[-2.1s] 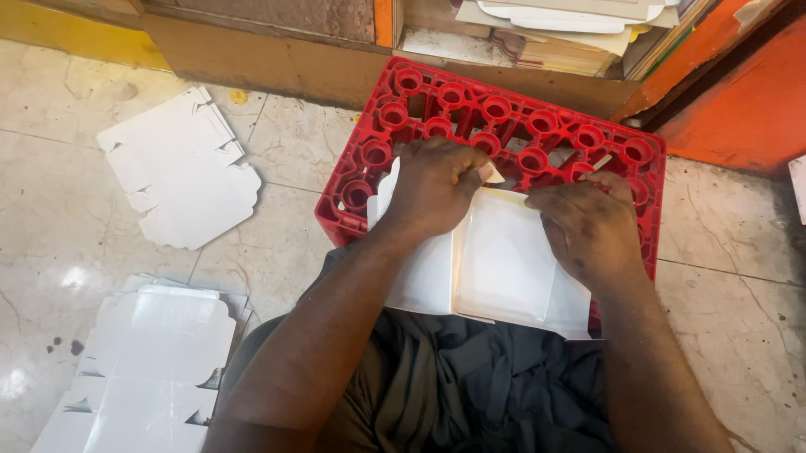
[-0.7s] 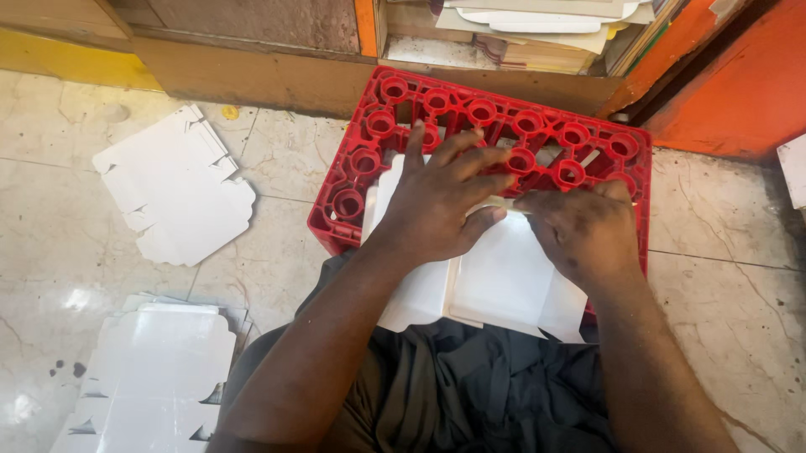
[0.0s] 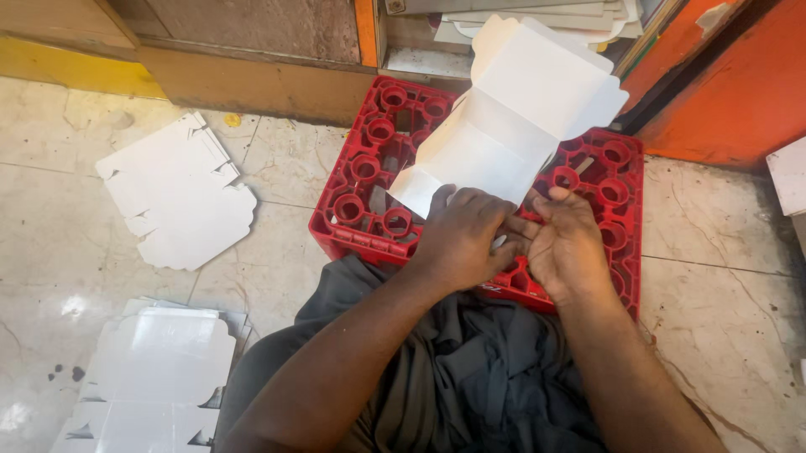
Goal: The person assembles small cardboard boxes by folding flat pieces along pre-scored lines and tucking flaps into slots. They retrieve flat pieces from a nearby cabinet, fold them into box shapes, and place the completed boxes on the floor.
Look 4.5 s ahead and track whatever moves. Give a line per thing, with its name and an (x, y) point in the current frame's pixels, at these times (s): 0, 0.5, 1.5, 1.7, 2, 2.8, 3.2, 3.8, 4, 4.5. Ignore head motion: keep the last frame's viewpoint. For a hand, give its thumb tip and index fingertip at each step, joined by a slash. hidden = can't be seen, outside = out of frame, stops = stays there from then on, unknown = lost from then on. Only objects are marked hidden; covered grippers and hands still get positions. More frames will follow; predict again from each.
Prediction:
yellow and maroon cardboard sweet box: (506, 132) (562, 140) (553, 145) (559, 141) (560, 134) (534, 171) (492, 140) (458, 127) (461, 129) (479, 133)
left hand: (513, 244)/(514, 214) (487, 237)/(486, 209) (485, 213)/(495, 175) (483, 220)/(497, 180) (489, 227)/(504, 183) (478, 199)/(466, 174) (488, 194)/(465, 164) (458, 168)/(439, 156) (471, 176)/(437, 150) (489, 186)/(450, 146)
right hand: (543, 199)/(535, 184) (557, 187)/(574, 170) (519, 196)/(541, 175) (515, 199)/(545, 174) (510, 203)/(542, 171) (603, 198)/(584, 171) (634, 168)/(630, 160) (533, 208)/(538, 195) (525, 210)/(535, 194) (541, 197)/(553, 192)

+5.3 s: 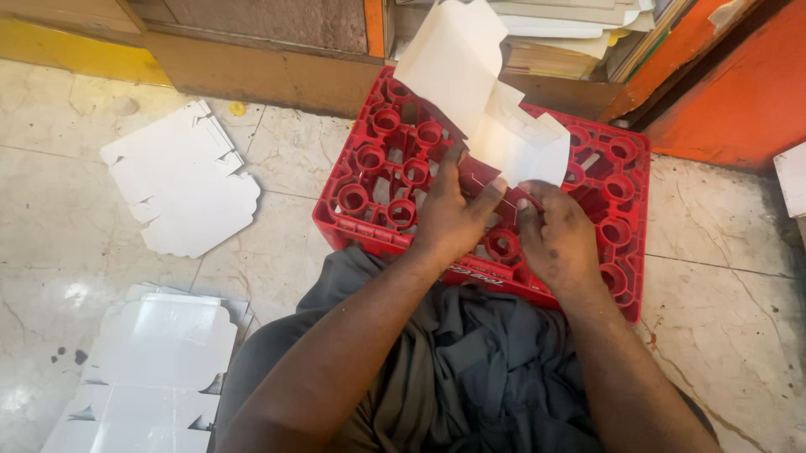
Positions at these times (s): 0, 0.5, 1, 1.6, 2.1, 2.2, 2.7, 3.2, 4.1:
yellow and maroon cardboard sweet box: (489, 126) (485, 136) (527, 138) (532, 140) (510, 151) (502, 140) (521, 158) (525, 164) (512, 176)
left hand: (501, 181)/(455, 140) (458, 139)/(412, 112) (506, 200)/(510, 144) (506, 215)/(524, 150) (509, 187)/(493, 147) (501, 187)/(498, 148) (509, 207)/(505, 171) (502, 190)/(502, 174) (517, 186)/(491, 142)
right hand: (521, 203)/(531, 183) (541, 186)/(585, 163) (535, 198)/(591, 143) (527, 216)/(587, 165) (523, 223)/(522, 219) (556, 212)/(562, 212) (565, 203)/(574, 165) (559, 202)/(592, 159) (507, 236)/(543, 190)

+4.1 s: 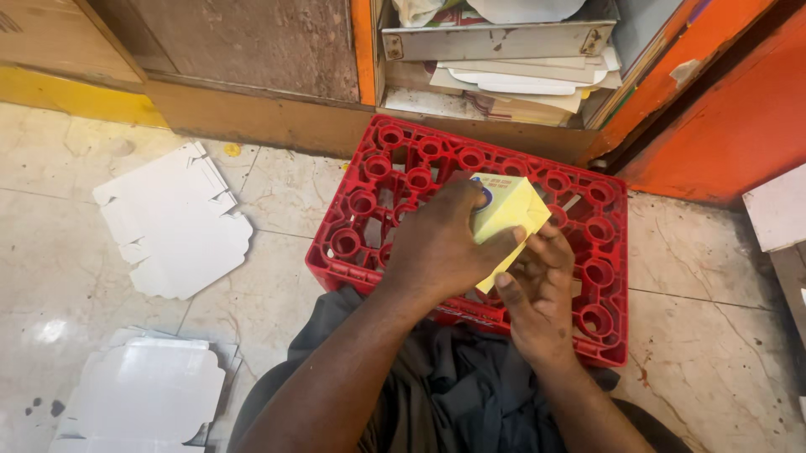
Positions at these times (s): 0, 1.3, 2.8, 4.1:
yellow and maroon cardboard sweet box: (504, 224) (500, 231) (498, 211) (300, 183)
left hand: (508, 235)/(484, 194) (496, 260)/(497, 229) (448, 228)/(456, 210) (292, 219)/(278, 210)
right hand: (501, 278)/(532, 236) (524, 251)/(548, 233) (522, 254)/(532, 218) (489, 283)/(489, 259)

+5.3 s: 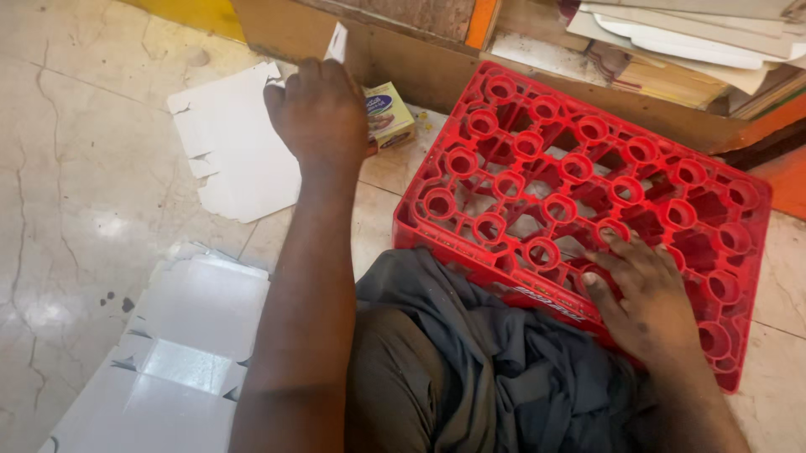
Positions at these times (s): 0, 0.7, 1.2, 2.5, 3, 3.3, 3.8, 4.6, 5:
flat white box blank with yellow underside: (330, 63) (633, 192) (648, 188) (643, 185) (639, 184) (645, 178) (641, 180) (560, 197) (564, 196)
left hand: (339, 65)/(335, 81) (604, 341)/(609, 317) (554, 292)/(543, 265) (520, 251)/(504, 178) (579, 284)/(590, 236) (568, 258)/(577, 213) (549, 249)/(558, 205) (567, 294)/(559, 282) (598, 261)/(588, 248)
right hand: (586, 279)/(594, 251) (626, 289)/(630, 263) (599, 317)/(604, 270) (558, 328)/(597, 261) (550, 336)/(593, 262) (565, 332)/(598, 264) (603, 329)/(643, 271) (629, 287)/(637, 283) (639, 289)/(645, 280)

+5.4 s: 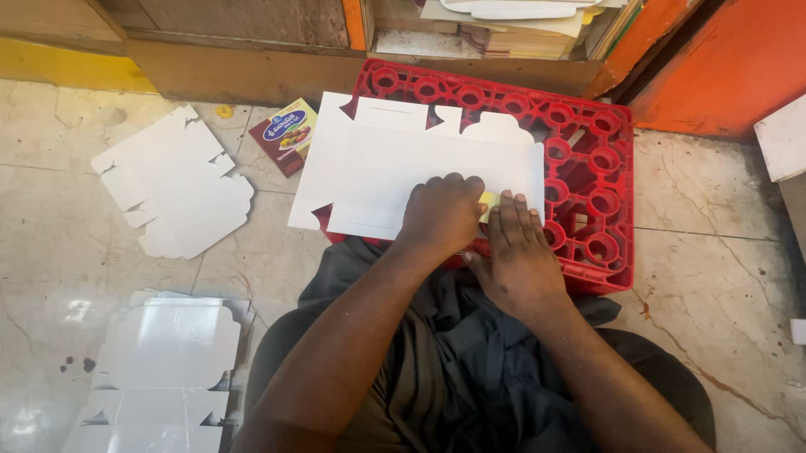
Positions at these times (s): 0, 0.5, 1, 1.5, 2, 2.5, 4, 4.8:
flat white box blank with yellow underside: (419, 170) (422, 169) (423, 168) (424, 166) (419, 166) (424, 166) (443, 171) (459, 171)
left hand: (484, 209)/(472, 202) (477, 206)/(456, 178) (470, 216)/(459, 183) (465, 213)/(462, 185) (449, 213)/(458, 187) (436, 250)/(438, 216) (447, 214)/(428, 172) (461, 220)/(447, 184)
right hand: (467, 255)/(496, 206) (470, 263)/(498, 205) (452, 266)/(484, 205) (458, 280)/(492, 215) (444, 280)/(473, 211) (456, 266)/(475, 212) (438, 266)/(458, 203) (450, 262)/(477, 203)

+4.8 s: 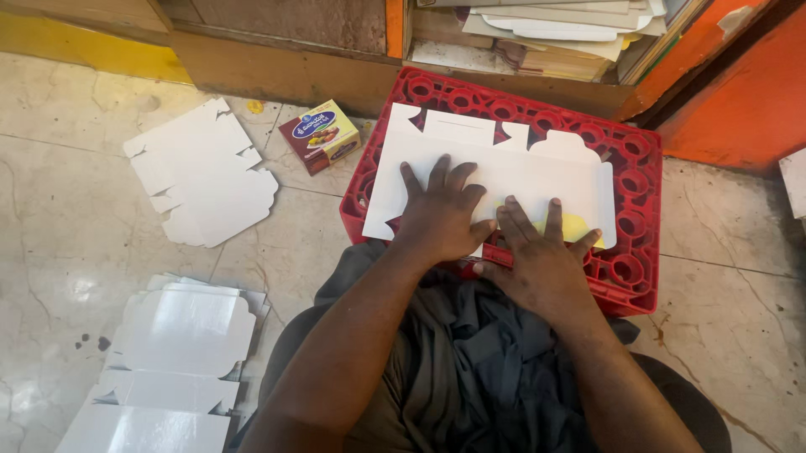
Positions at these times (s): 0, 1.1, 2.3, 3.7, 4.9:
flat white box blank with yellow underside: (491, 181) (502, 180) (534, 182) (560, 187) (578, 186)
left hand: (490, 230)/(478, 193) (459, 211)/(466, 194) (461, 209)/(456, 172) (459, 216)/(456, 202) (494, 256)/(485, 221)
right hand: (477, 271)/(505, 213) (485, 275)/(510, 212) (452, 280)/(478, 210) (470, 272)/(498, 209) (482, 279)/(515, 208)

